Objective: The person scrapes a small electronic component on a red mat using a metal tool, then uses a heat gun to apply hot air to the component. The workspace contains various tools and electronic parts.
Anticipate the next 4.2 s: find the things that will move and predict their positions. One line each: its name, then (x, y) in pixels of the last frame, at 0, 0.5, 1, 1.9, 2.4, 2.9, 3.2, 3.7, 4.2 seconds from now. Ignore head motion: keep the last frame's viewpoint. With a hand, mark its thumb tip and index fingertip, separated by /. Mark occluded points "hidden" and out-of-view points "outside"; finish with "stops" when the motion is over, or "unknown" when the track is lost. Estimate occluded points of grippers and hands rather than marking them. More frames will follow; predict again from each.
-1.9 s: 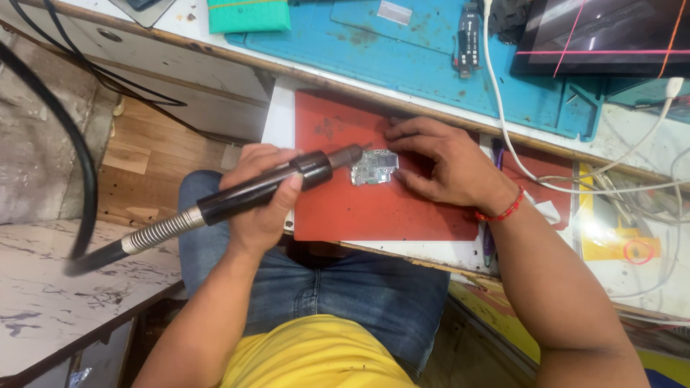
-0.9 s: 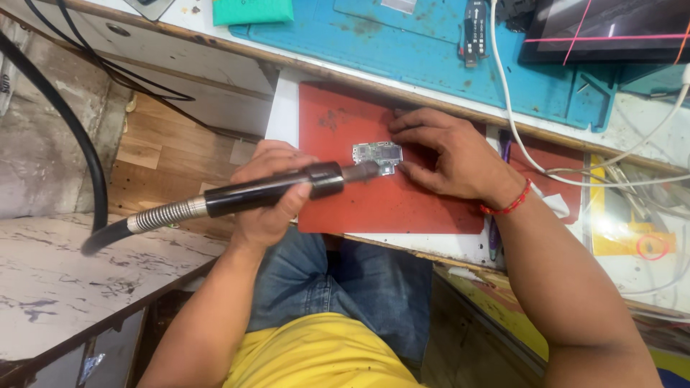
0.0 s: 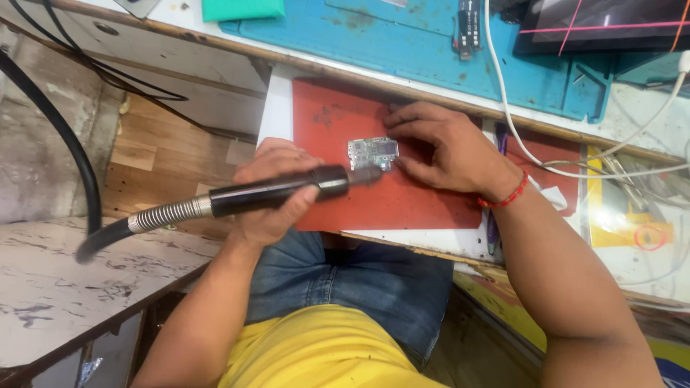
black hot air gun: (270, 193) (263, 192) (264, 184) (255, 179) (255, 179) (260, 184) (254, 183) (256, 179) (267, 160)
left hand: (313, 186)/(310, 159) (308, 178)/(303, 153) (313, 178)/(306, 153) (306, 175)/(302, 151) (305, 171)/(299, 145) (307, 173)/(302, 150) (305, 175)/(304, 152) (305, 173)/(306, 153) (312, 156)/(313, 136)

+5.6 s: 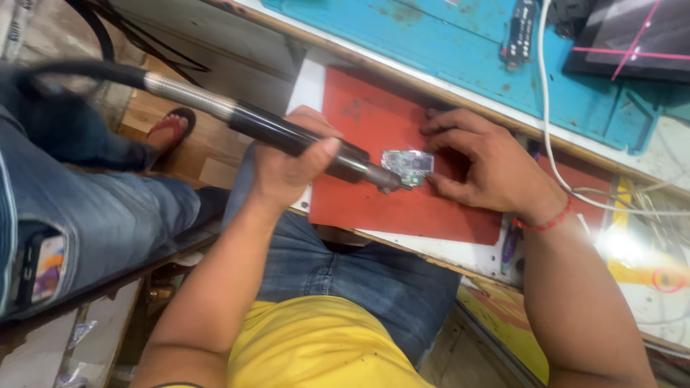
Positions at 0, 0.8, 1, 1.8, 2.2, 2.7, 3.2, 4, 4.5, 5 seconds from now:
black hot air gun: (289, 138) (295, 187) (302, 190) (289, 173) (291, 182) (285, 168) (289, 179) (287, 184) (287, 176) (297, 173)
left hand: (337, 146)/(335, 138) (341, 185)/(338, 156) (344, 185)/(342, 157) (340, 171)/(333, 149) (338, 175)/(335, 154) (334, 166)/(327, 146) (335, 171)/(330, 150) (336, 172)/(330, 151) (334, 165)/(331, 147) (343, 170)/(338, 151)
right hand: (434, 182)/(430, 149) (435, 174)/(427, 142) (435, 173)/(427, 143) (434, 171)/(426, 142) (434, 169)/(427, 140) (429, 171)/(424, 143) (430, 170)/(425, 144) (483, 246)/(500, 216) (474, 250)/(484, 208) (431, 174)/(427, 145)

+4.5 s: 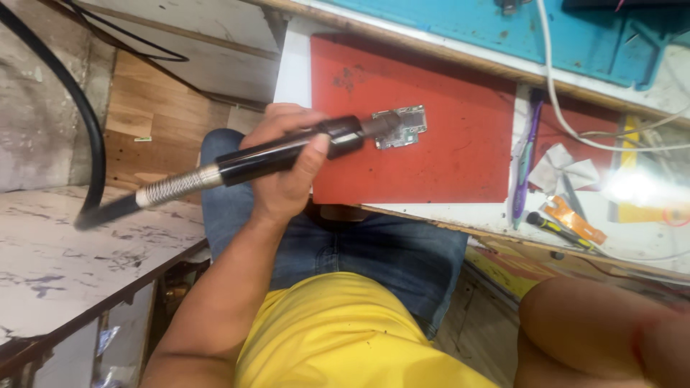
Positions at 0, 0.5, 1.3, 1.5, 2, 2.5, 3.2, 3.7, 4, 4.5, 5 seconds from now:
black hot air gun: (279, 155) (290, 151) (293, 167) (295, 169) (288, 152) (285, 154) (289, 167) (290, 160) (286, 150) (285, 161) (283, 166)
left hand: (327, 138)/(321, 119) (338, 142)/(329, 123) (339, 153)/(331, 129) (342, 160)/(334, 137) (340, 146)/(330, 126) (332, 141)/(322, 120) (334, 154)/(326, 133) (337, 153)/(329, 129) (336, 141)/(328, 118) (331, 145)/(323, 123) (331, 144)/(323, 117)
right hand: (482, 209)/(488, 164) (430, 137)/(423, 106) (434, 128)/(426, 102) (431, 128)/(425, 101) (431, 128)/(419, 104) (430, 129)/(421, 106) (432, 129)/(423, 105) (427, 129)/(419, 98) (434, 125)/(422, 99) (429, 128)/(419, 99) (427, 125)/(417, 102)

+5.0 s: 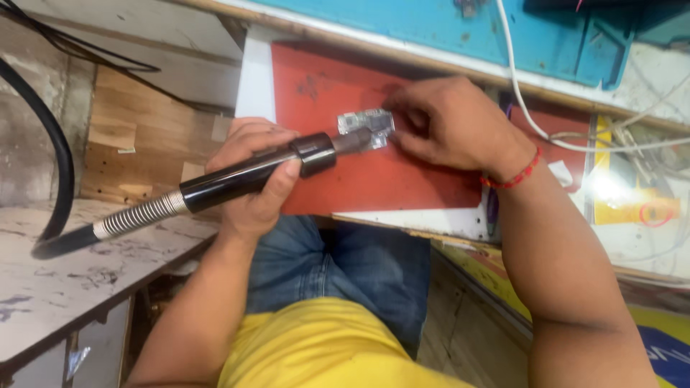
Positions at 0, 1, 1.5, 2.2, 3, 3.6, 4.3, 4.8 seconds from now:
black hot air gun: (248, 178) (235, 161) (233, 155) (246, 163) (254, 166) (243, 164) (247, 167) (244, 160)
left hand: (298, 154)/(289, 125) (292, 150)/(280, 127) (287, 143)/(277, 123) (303, 152)/(291, 130) (300, 152)/(287, 124) (296, 150)/(286, 128) (300, 151)/(288, 129) (297, 145)/(286, 126)
right hand: (400, 130)/(388, 107) (402, 125)/(392, 96) (400, 125)/(392, 96) (399, 123)/(388, 94) (401, 121)/(388, 89) (399, 124)/(389, 97) stops

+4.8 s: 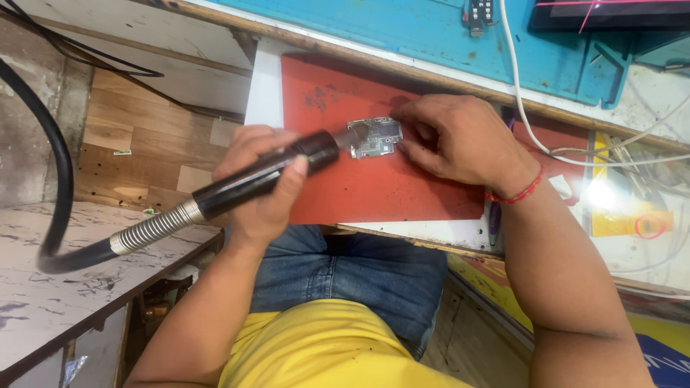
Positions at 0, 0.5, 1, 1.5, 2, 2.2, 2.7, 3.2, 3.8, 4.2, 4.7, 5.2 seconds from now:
black hot air gun: (257, 180) (249, 174) (259, 179) (256, 175) (252, 177) (257, 177) (253, 175) (263, 186) (258, 183) (264, 195) (259, 181) (257, 183)
left hand: (308, 165)/(298, 146) (301, 163)/(292, 144) (312, 169)/(300, 147) (308, 163)/(296, 142) (304, 163)/(294, 144) (308, 168)/(298, 145) (307, 163)/(295, 139) (311, 174)/(302, 150) (309, 173)/(298, 149) (310, 181)/(303, 158) (309, 167)/(298, 144) (306, 172)/(298, 146)

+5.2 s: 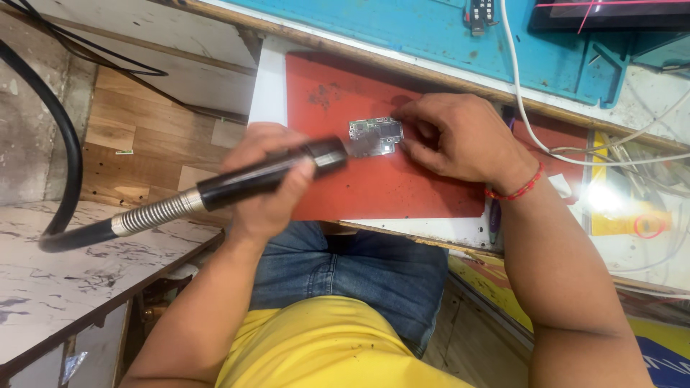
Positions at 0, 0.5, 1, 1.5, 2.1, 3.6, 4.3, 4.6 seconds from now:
black hot air gun: (263, 178) (263, 174) (255, 174) (244, 178) (254, 175) (263, 178) (262, 175) (271, 188)
left hand: (311, 167)/(303, 142) (311, 164)/(303, 143) (305, 162)/(297, 144) (293, 163)/(286, 145) (306, 165)/(297, 143) (311, 165)/(298, 139) (309, 166)/(299, 137) (319, 175)/(308, 148)

